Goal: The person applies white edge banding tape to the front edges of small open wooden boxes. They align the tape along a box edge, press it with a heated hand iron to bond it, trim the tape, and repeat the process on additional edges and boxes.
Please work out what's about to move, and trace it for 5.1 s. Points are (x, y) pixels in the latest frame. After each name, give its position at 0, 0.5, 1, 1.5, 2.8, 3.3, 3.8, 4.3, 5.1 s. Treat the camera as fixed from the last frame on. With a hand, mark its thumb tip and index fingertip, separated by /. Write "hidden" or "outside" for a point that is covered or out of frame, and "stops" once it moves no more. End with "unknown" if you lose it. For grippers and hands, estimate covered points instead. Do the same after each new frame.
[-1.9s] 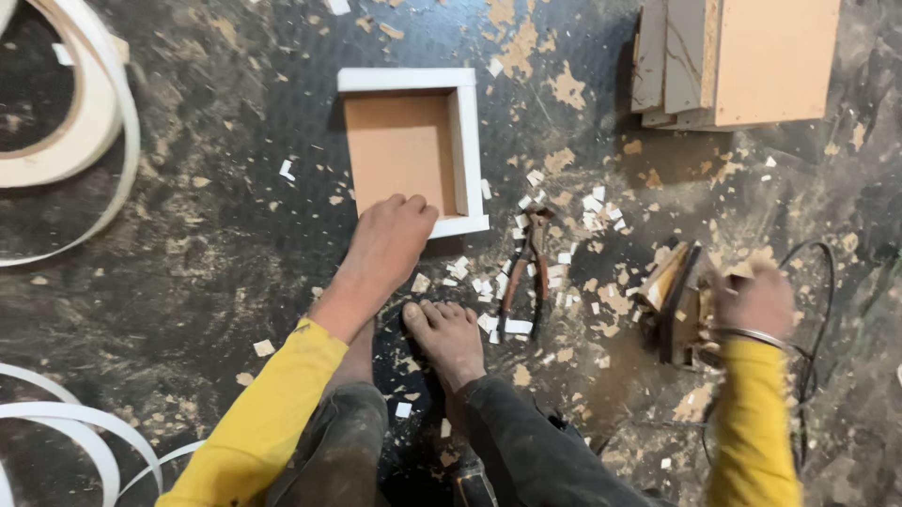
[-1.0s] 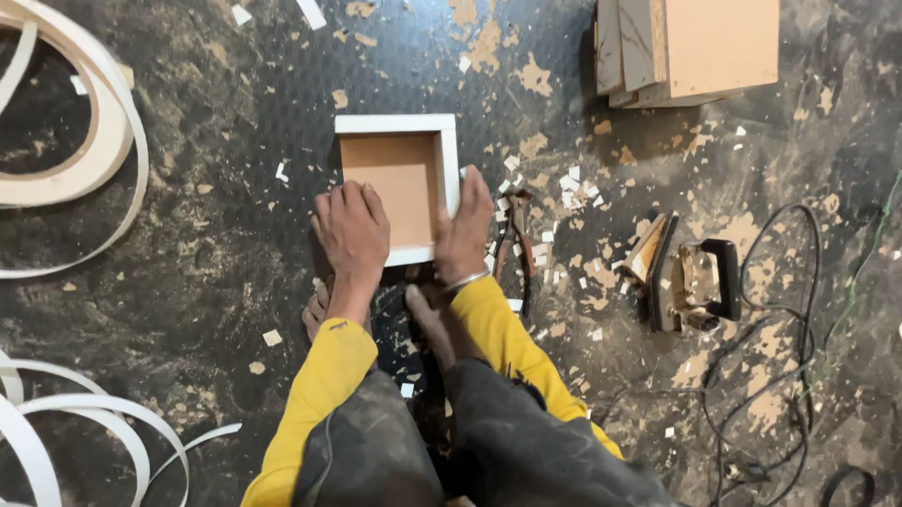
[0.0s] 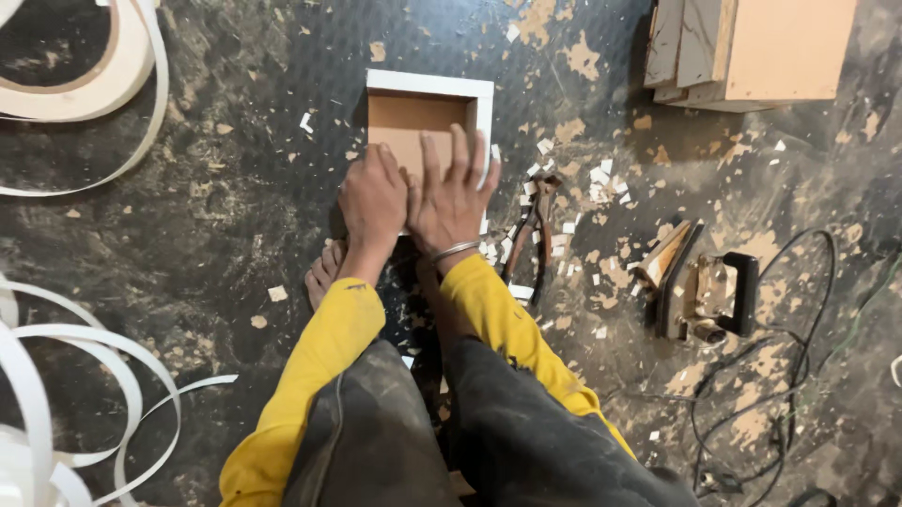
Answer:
wooden box with white banded edges: (428, 138) (426, 154) (412, 145) (418, 141) (416, 147) (415, 151) (420, 150) stops
left hand: (385, 146)/(384, 158) (442, 164)/(429, 164) (425, 169)/(410, 155) (414, 161)/(389, 185) (347, 140)/(346, 154) (372, 151)/(368, 168) (381, 156)/(374, 173) (384, 157)/(374, 172) (389, 159)/(376, 171)
right hand: (416, 175)/(431, 133) (478, 167)/(494, 134) (463, 172)/(471, 146) (462, 163)/(473, 136) (458, 232)/(460, 226) (474, 221)/(480, 220) (476, 230)/(476, 230) (485, 236)/(480, 232) (476, 225)/(485, 230)

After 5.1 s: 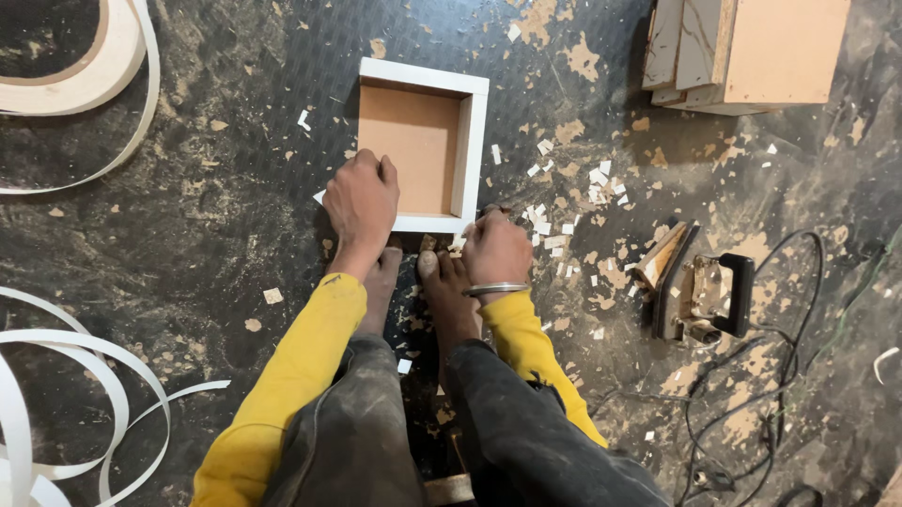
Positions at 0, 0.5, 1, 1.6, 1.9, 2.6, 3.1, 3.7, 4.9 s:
right hand: (474, 226)/(483, 231) (477, 226)/(475, 229) (474, 230)/(473, 229) (473, 227)/(474, 227) (495, 232)/(492, 233) (485, 230)/(490, 230) (472, 241)/(472, 239) (471, 234)/(470, 235) (480, 233)/(474, 234)

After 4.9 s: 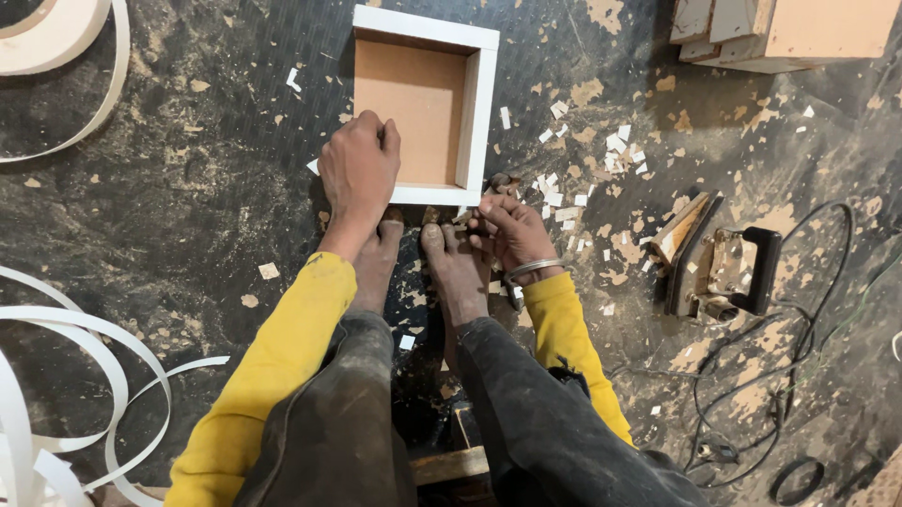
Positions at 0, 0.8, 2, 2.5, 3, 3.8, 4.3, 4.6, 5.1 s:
wooden box with white banded edges: (423, 107) (423, 109) (424, 114) outside hidden hidden hidden hidden hidden
wooden box with raw chipboard edges: (820, 30) (820, 30) (820, 30) (820, 30) (820, 30) outside (526, 72) (398, 114) (404, 114)
left hand: (390, 122)/(376, 139) (391, 122)/(377, 138) (386, 222)/(374, 178) (316, 212)/(305, 184) (331, 216)/(329, 196) (320, 216)/(323, 202) (311, 209)/(313, 198) (378, 263)/(399, 233) (380, 289)/(413, 232)
right hand: (487, 204)/(481, 205) (503, 205)/(497, 200) (534, 218)/(549, 199) (385, 177)/(400, 102) (582, 111)/(654, 69) (799, 16)/(759, 36) (551, 146)/(605, 117) (431, 206)/(424, 175) (445, 253)/(441, 221)

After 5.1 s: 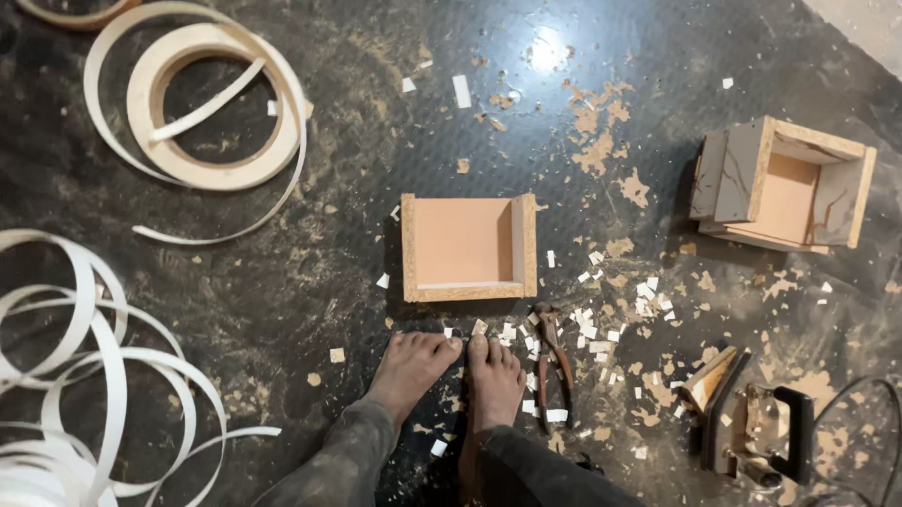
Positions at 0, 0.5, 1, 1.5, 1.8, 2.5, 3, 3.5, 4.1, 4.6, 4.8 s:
wooden box with raw chipboard edges: (468, 248) (468, 248) (468, 248) (462, 236) (485, 217) (486, 216) (452, 218) stops
white edge banding tape unwinding from a roll: (285, 200) (285, 200) (285, 200) (340, 200) (393, 214) (437, 214) (406, 245) (395, 242) (403, 247) stops
left hand: (417, 393)/(457, 343) (447, 362)/(459, 345) (270, 355)/(253, 322) (384, 230)/(379, 219) (447, 234)/(440, 228) (468, 269)/(459, 267) (465, 281)/(477, 252) (474, 277)/(483, 251) (475, 281)/(480, 262) stops
right hand: (482, 368)/(482, 338) (493, 355)/(493, 335) (483, 355)/(482, 331) (478, 290)/(482, 272) (486, 279)/(494, 255) (532, 279)/(539, 256) (501, 285)/(511, 261) (504, 285)/(515, 275) (512, 288)/(516, 279) (462, 367)/(460, 344) (438, 378)/(429, 361)

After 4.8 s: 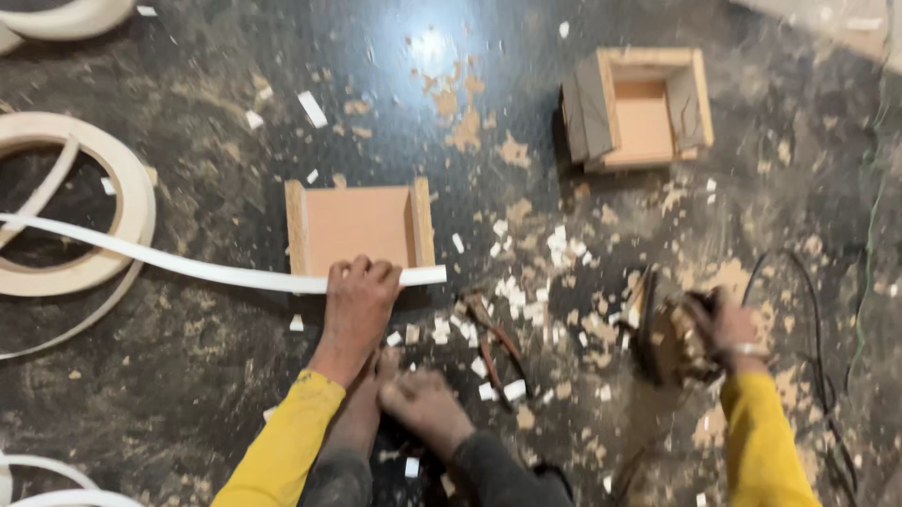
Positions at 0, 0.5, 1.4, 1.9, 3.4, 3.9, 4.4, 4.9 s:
old electric iron with black handle: (684, 331) (523, 320) (472, 304) (469, 303) (367, 283) (325, 288) (387, 273) (342, 287)
white edge banding tape unwinding from a roll: (303, 283) (299, 287) (262, 293) (215, 311) (164, 316) (142, 313) (166, 312) (166, 312)
left hand: (403, 290)/(399, 273) (397, 288)/(399, 271) (368, 300)/(365, 280) (322, 304)/(324, 285) (283, 313)/(276, 297) (262, 306)/(251, 288) (280, 303)/(276, 289) (279, 308)/(267, 288)
right hand: (402, 396)/(389, 383) (522, 294)/(538, 283) (443, 279)/(468, 257) (434, 279)/(460, 261) (313, 274)/(336, 258) (255, 273)/(276, 260) (329, 255)/(351, 233) (268, 280)/(291, 261)

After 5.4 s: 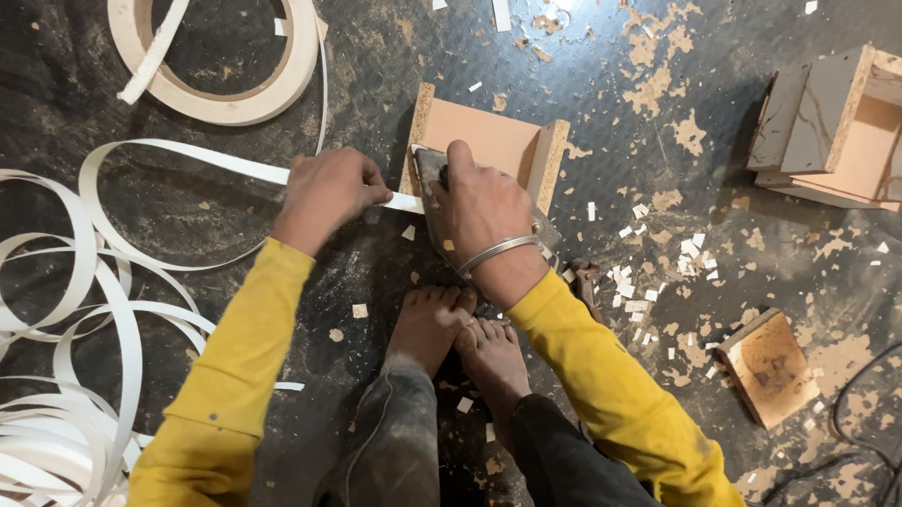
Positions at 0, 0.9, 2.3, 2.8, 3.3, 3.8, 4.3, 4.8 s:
wooden box with raw chipboard edges: (486, 158) (486, 158) (485, 168) (483, 169) (476, 167) (512, 206) (538, 195) (534, 192)
old electric iron with black handle: (476, 214) (483, 214) (435, 193) (430, 181) (556, 236) (783, 380) (791, 385) (791, 385)
white edge banding tape unwinding from a roll: (279, 175) (261, 197) (187, 148) stops
left hand: (387, 196)/(376, 195) (368, 201)/(357, 201) (445, 109)/(443, 100) (440, 106)/(441, 96) (425, 104)/(428, 94) (455, 156)/(455, 134) (483, 145)/(475, 105) (494, 167)/(466, 120)
right hand: (435, 183)/(465, 169) (435, 183)/(456, 169) (349, 197)/(350, 199) (344, 218)/(340, 219) (509, 246)/(512, 213) (798, 353)/(823, 370) (623, 248)/(633, 201) (535, 191)/(577, 152)

